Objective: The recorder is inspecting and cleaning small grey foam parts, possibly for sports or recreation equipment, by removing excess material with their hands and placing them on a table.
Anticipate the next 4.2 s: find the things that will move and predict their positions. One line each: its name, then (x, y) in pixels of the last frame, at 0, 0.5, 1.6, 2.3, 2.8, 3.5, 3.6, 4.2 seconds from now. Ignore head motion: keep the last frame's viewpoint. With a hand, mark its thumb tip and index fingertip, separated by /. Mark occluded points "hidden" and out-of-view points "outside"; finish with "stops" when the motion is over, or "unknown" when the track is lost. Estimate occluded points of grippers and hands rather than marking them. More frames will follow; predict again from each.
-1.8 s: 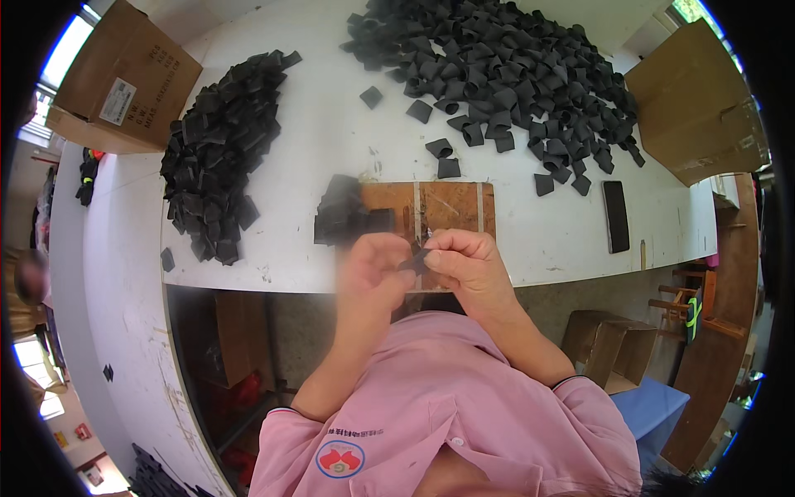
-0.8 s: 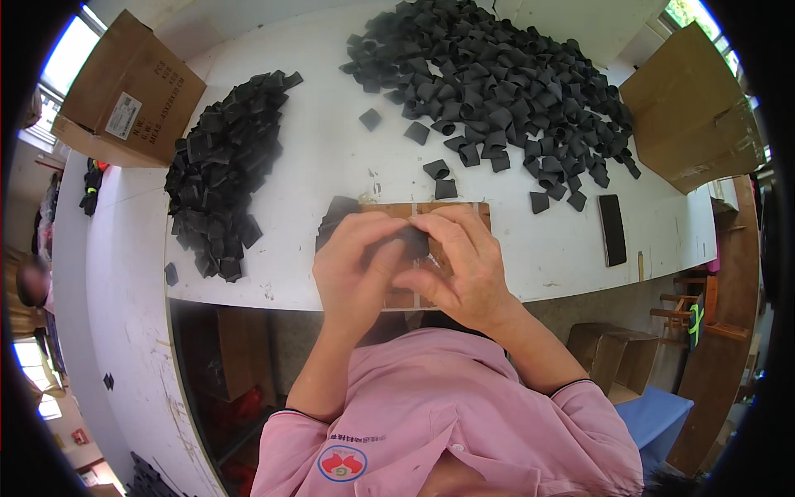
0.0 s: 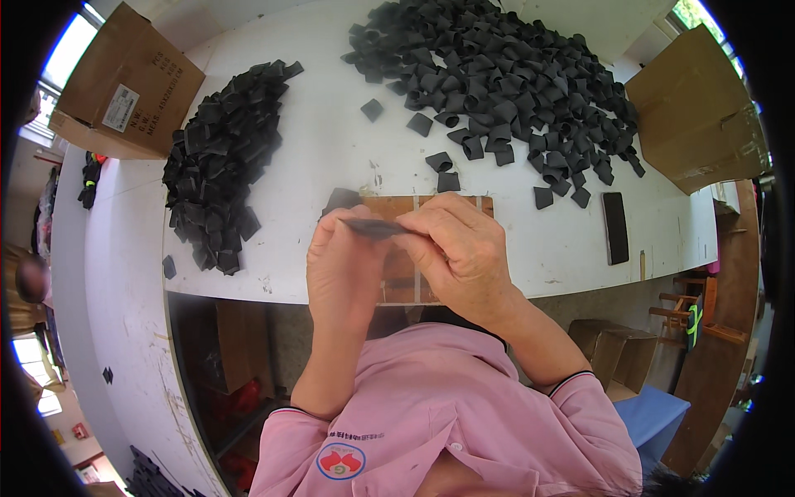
small grey foam sleeve: (375, 227) (382, 234) (394, 240) (398, 182) (400, 149) stops
small grey foam sleeve: hidden hidden hidden (384, 231) (418, 293) (413, 271) (413, 271) (393, 231)
left hand: (336, 228)/(348, 218) (357, 240)/(360, 228) (385, 237)/(391, 224) (389, 249)/(384, 237) (391, 282)/(390, 267) (400, 275)/(397, 268) (399, 276)/(397, 267) (365, 239)/(377, 210)
right hand: (405, 239)/(410, 228) (410, 238)/(417, 233) (408, 245)/(416, 241) (436, 265)/(434, 264) (424, 265)/(420, 264) (419, 272)/(422, 264) (419, 272)/(421, 264) (410, 208)/(417, 236)

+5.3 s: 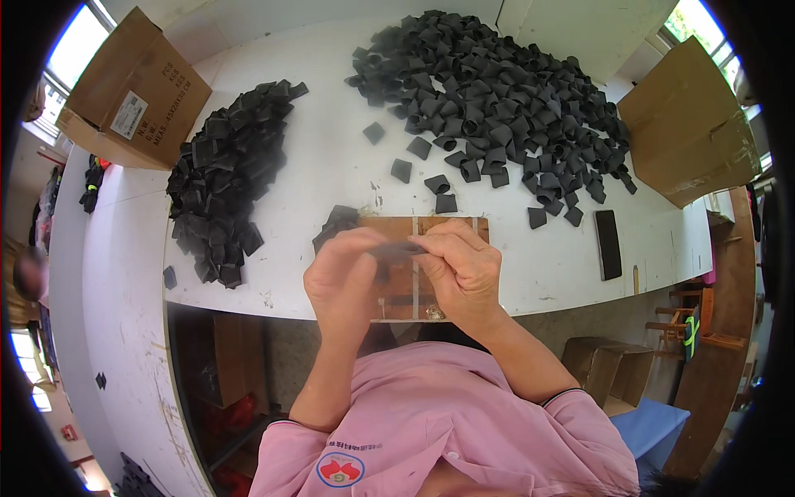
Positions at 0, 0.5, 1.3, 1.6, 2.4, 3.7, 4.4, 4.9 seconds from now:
small grey foam sleeve: (395, 251) (403, 248) (507, 100) hidden hidden hidden hidden hidden
small grey foam sleeve: (377, 264) (377, 264) (377, 264) (378, 263) (409, 281) (411, 252) (390, 251) (379, 250)
left hand: (370, 258)/(372, 244) (387, 252)/(389, 239) (385, 266)/(375, 247) (381, 274)/(379, 274) (400, 286)/(396, 280) (398, 252)/(395, 236) (361, 255)/(366, 250) (359, 257)/(361, 253)
right hand: (413, 257)/(415, 241) (409, 259)/(410, 243) (456, 193)/(445, 202) (421, 289)/(420, 286) (420, 284)/(422, 276) (404, 273)/(422, 237) (420, 266)/(421, 246) (407, 261)/(406, 243)

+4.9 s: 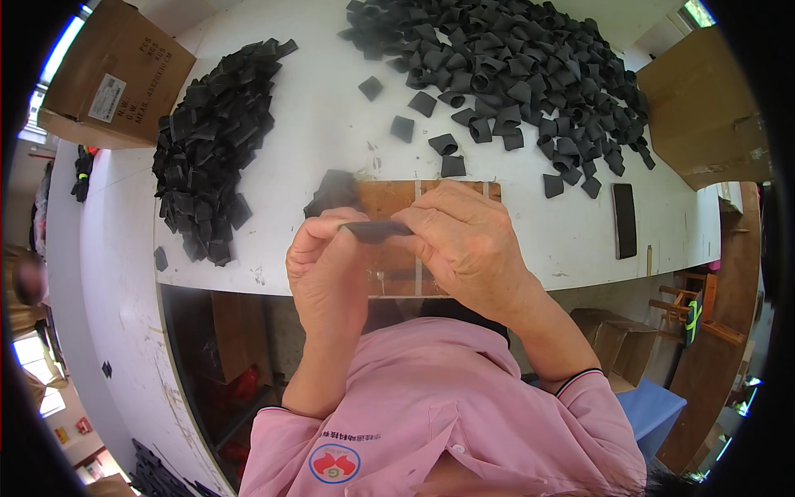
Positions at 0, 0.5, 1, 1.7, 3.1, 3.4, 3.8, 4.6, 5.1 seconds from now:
small grey foam sleeve: (375, 231) (392, 230) (413, 230) hidden hidden hidden hidden hidden hidden
small grey foam sleeve: hidden hidden hidden hidden (410, 268) (397, 264) (410, 278) (408, 241) (387, 236)
left hand: (350, 240)/(353, 233) (367, 228)/(369, 220) (395, 231)/(397, 218) (353, 224)/(349, 214) (402, 290)/(401, 287) (406, 282)/(402, 279) (402, 268)/(395, 252) (387, 227)/(372, 185) (339, 229)/(349, 222)
right hand: (410, 239)/(408, 219) (405, 246)/(416, 224) (419, 239)/(423, 226) (436, 263)/(432, 260) (426, 292)/(436, 234) (414, 279)/(419, 268) (429, 263)/(425, 269) (413, 248)/(437, 208) (407, 236)/(418, 223)

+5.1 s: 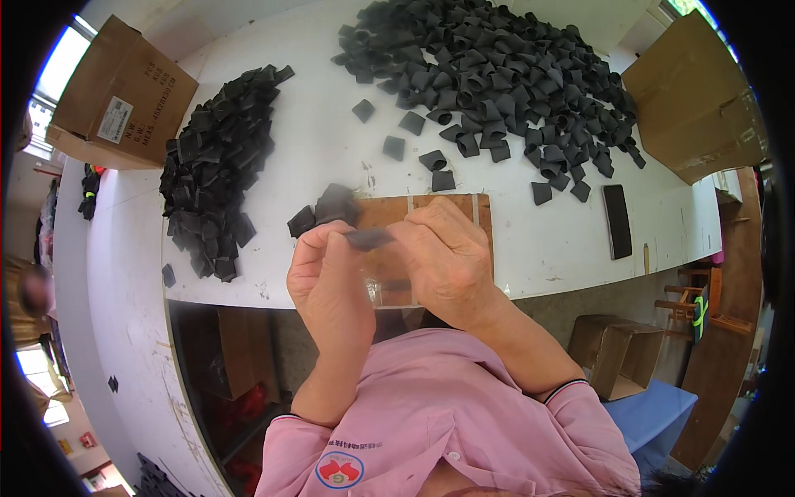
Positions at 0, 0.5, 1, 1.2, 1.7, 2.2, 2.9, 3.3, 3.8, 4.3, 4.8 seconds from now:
small grey foam sleeve: (368, 239) (374, 240) (388, 236) (380, 228) (415, 249) (409, 258) hidden hidden (407, 152) stops
small grey foam sleeve: (301, 221) (301, 221) (301, 221) (301, 221) (301, 221) (301, 221) (303, 224) (369, 267) (432, 294) (407, 261) (397, 270)
left hand: (331, 239)/(341, 232) (358, 240)/(356, 233) (377, 238)/(374, 227) (373, 231)/(370, 222) (402, 270)/(393, 255) (407, 279)/(403, 280) (290, 229)/(283, 225) (360, 274)/(338, 259) (403, 287)/(412, 278) (407, 274)/(403, 268) (372, 266)/(366, 248)
right hand: (394, 244)/(402, 231) (399, 241)/(398, 229) (393, 243)/(410, 242) (392, 237)/(403, 235) (434, 254)/(426, 275) (426, 273)/(431, 261) (491, 182)/(488, 178) (386, 284)/(384, 277) (447, 275)/(433, 278) (419, 271)/(424, 261) (410, 261)/(412, 280)

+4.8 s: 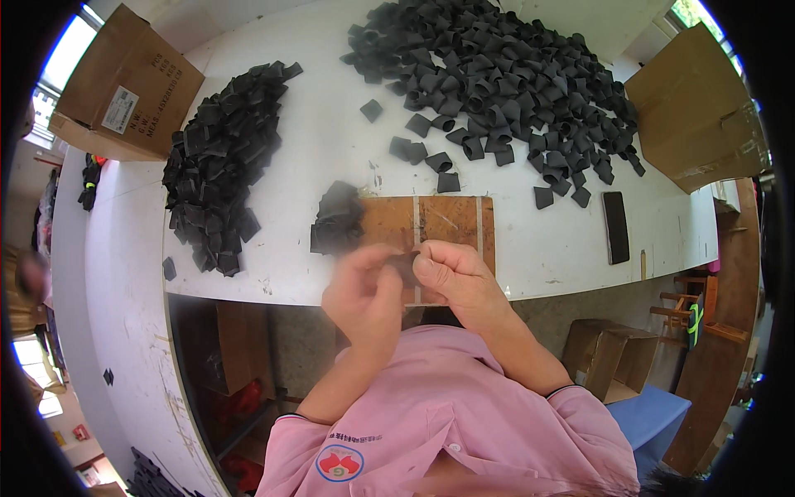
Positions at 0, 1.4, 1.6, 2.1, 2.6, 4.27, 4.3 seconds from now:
small grey foam sleeve: (405, 267) (376, 228) (383, 238) (494, 113) hidden hidden hidden
left hand: (380, 263)/(375, 245) (339, 231)/(346, 222) (348, 239)/(355, 230) (341, 213)/(339, 201) (332, 216)/(334, 208) (373, 242)/(387, 220) (371, 238)/(383, 218)
right hand: (419, 258)/(420, 277) (401, 240)/(411, 227) (403, 243)/(415, 238) (493, 143)/(473, 156) (435, 243)/(430, 255) (404, 225)/(409, 249) (403, 226)/(408, 249)

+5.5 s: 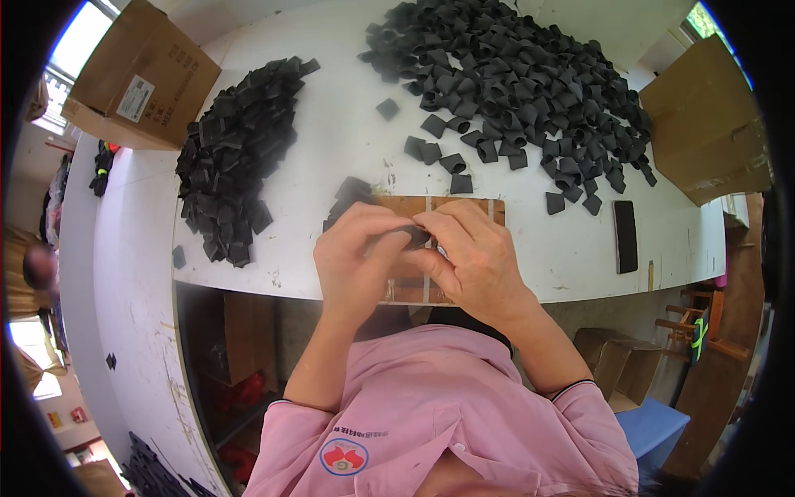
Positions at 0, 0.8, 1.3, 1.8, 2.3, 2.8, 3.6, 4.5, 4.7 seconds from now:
small grey foam sleeve: (412, 236) (519, 76) hidden hidden hidden hidden hidden hidden hidden
small grey foam sleeve: hidden hidden hidden hidden hidden (358, 230) (441, 261) (429, 270) (427, 269)
left hand: (400, 233)/(404, 221) (328, 235)/(321, 231) (334, 234)/(330, 238) (380, 223)/(362, 203) (350, 249)/(353, 229) (367, 243)/(369, 233) (433, 276)/(430, 267) (415, 271)/(410, 258) (406, 259)/(401, 248)
right hand: (420, 247)/(428, 236) (516, 143)/(495, 148) (418, 283)/(419, 281) (425, 288)/(430, 284) (438, 289)/(442, 286) (435, 291)/(438, 287) (448, 250)/(441, 252) (439, 267)/(438, 263) (443, 256)/(446, 272)

